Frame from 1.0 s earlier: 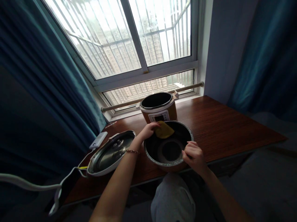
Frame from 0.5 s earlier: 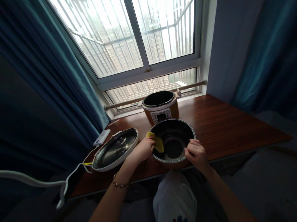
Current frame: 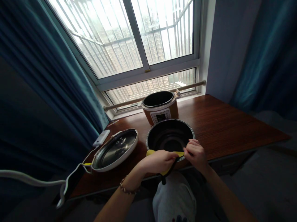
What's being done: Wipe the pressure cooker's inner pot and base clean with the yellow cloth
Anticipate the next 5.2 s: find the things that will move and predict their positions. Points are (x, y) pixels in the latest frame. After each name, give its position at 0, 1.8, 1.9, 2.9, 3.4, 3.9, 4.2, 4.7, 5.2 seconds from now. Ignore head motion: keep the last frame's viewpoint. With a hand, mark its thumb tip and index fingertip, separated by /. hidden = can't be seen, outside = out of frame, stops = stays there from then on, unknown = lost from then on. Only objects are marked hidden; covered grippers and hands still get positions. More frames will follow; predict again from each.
yellow cloth with black trim: (166, 158) hidden (170, 154) (170, 154) (164, 143) (159, 134) (157, 128) (168, 130) (180, 156)
right hand: (184, 148)/(189, 156) (185, 148)/(189, 156) (185, 148)/(189, 156) (167, 147)/(165, 149) unknown

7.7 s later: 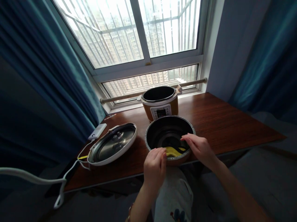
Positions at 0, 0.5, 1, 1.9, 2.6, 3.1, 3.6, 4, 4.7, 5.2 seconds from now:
yellow cloth with black trim: (174, 152) (170, 153) (161, 142) (162, 147) (162, 151) (156, 118) (149, 139) (170, 152) (156, 158) (172, 156)
left hand: (164, 155)/(168, 151) (177, 151)/(180, 154) (168, 147)/(166, 145) (168, 148)/(166, 146) (168, 152)/(162, 156) (156, 128)/(156, 130) (154, 144)/(151, 146) (178, 154)/(170, 160) (146, 151)/(148, 143) (152, 155)/(161, 152)
right hand: (186, 138)/(181, 140) (186, 147)/(187, 154) (186, 148)/(188, 155) (186, 148)/(188, 155) (186, 147)/(188, 155) (186, 147)/(188, 155) (186, 148)/(188, 155) (185, 147)/(187, 155) (153, 161)/(163, 160) (174, 155)/(180, 160)

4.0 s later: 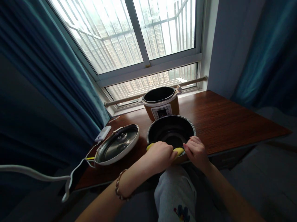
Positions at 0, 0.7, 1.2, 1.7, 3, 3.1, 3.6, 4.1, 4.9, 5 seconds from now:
yellow cloth with black trim: (170, 150) (157, 156) (173, 154) (182, 124) (192, 132) (193, 136) (186, 147) (181, 152) (148, 145) (149, 142)
left hand: (177, 151)/(170, 157) (147, 150)/(149, 142) (154, 153)/(162, 150) (153, 153)/(161, 153) (154, 153)/(161, 150) (154, 154)/(161, 150) (153, 155)/(160, 148) (160, 162)/(163, 150) (151, 150)/(152, 144) (149, 146)/(150, 140)
right hand: (185, 145)/(187, 152) (154, 159)/(164, 158) (175, 153)/(181, 157) (182, 129)/(184, 131) (196, 133)/(192, 131) (194, 139)/(192, 137) (178, 157)/(174, 153) (162, 165)/(155, 153) (188, 149)/(182, 147) (189, 149)/(183, 148)

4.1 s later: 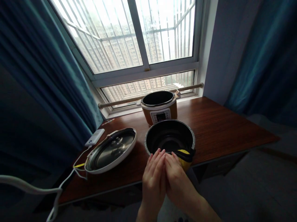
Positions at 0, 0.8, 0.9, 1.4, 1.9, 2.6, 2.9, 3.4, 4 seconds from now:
yellow cloth with black trim: (184, 158) (148, 151) (149, 147) (153, 128) (156, 129) (162, 164) (178, 167) (221, 145) (204, 155)
left hand: (162, 169)/(166, 156) (151, 156)/(152, 150) (149, 152)/(150, 146) (152, 133)/(158, 125) (154, 127)/(154, 123) (162, 167)/(156, 162) (181, 177)/(176, 166) (197, 162)/(188, 148) (184, 169)/(182, 171)
right hand: (164, 172)/(156, 159) (190, 155)/(184, 153) (191, 155)/(185, 154) (191, 155)/(185, 155) (192, 155)/(186, 155) (190, 154)/(185, 154) (192, 163)/(185, 151) (227, 146)/(224, 140) (204, 150)/(206, 146)

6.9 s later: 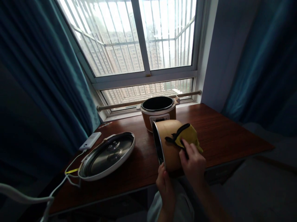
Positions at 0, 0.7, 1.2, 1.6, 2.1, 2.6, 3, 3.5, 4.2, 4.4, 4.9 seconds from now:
yellow cloth with black trim: (187, 138) (171, 142) (193, 140) (194, 141) (175, 143) (193, 138) (193, 140) (176, 141) (192, 142) (191, 138) (175, 145)
right hand: (183, 150)/(182, 140) (166, 156)/(162, 146) (192, 150)/(188, 142) (191, 153)/(188, 144) (171, 155)/(166, 146) (193, 146)/(190, 138) (190, 150)/(187, 142) (169, 153)/(165, 143) (193, 142)/(189, 136) (191, 144)/(187, 137) (167, 159)/(163, 149)

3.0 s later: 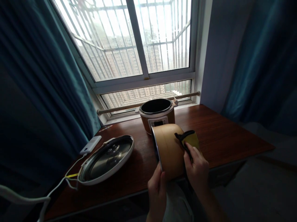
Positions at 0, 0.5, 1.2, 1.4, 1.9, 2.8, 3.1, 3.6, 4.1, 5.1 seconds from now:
yellow cloth with black trim: (190, 142) (173, 144) (189, 144) (188, 140) (171, 148) (187, 144) (186, 143) (177, 142) (187, 146) (181, 138)
gold inner pot with black interior: (170, 152) (170, 152) (169, 152) (169, 151) (172, 150) (167, 148) (167, 148) (167, 150) (168, 149) (167, 157)
right hand: (186, 152)/(183, 144) (165, 155)/(161, 146) (190, 144)/(186, 138) (187, 146)/(184, 139) (163, 162)/(159, 152) (189, 149)/(187, 142) (183, 154)/(180, 147) (171, 147)/(170, 141) (188, 146)/(185, 139) (177, 142)/(174, 135)

